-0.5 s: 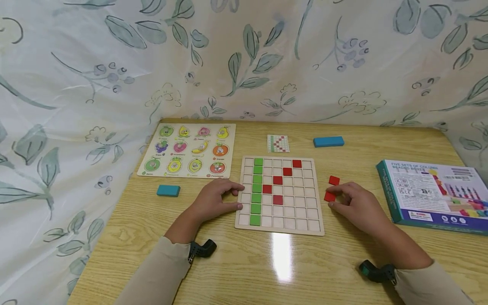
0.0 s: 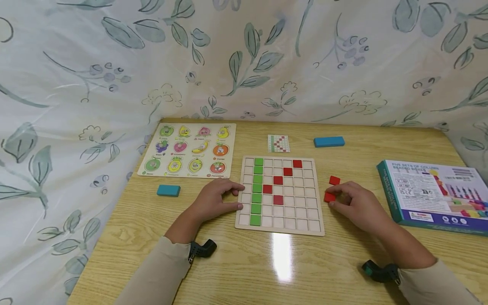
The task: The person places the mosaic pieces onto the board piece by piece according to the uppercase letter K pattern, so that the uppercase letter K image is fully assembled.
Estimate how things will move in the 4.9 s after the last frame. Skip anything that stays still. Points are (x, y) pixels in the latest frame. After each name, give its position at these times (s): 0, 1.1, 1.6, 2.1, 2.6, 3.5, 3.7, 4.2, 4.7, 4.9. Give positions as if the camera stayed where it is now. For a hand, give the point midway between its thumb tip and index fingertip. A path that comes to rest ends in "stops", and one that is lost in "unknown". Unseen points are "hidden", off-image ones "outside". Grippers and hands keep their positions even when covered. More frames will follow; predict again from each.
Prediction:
red square mosaic tile: (329, 197) (302, 209) (293, 213) stops
right hand: (332, 198) (304, 211) (295, 216) (292, 215) (291, 216) (324, 187) (331, 183) stops

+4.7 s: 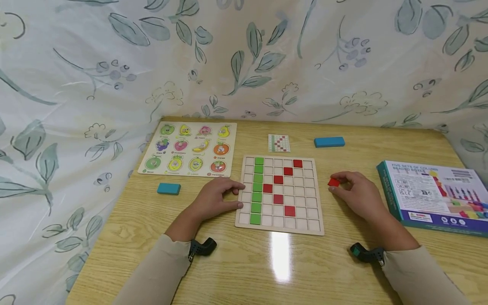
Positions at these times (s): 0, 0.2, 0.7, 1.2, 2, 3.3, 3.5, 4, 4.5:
red square mosaic tile: (333, 183) (333, 184) (330, 192) (319, 201) (306, 220) (302, 224) (302, 224) (303, 224) hidden
right hand: (335, 182) (334, 184) (329, 192) (318, 201) (305, 223) (302, 227) stops

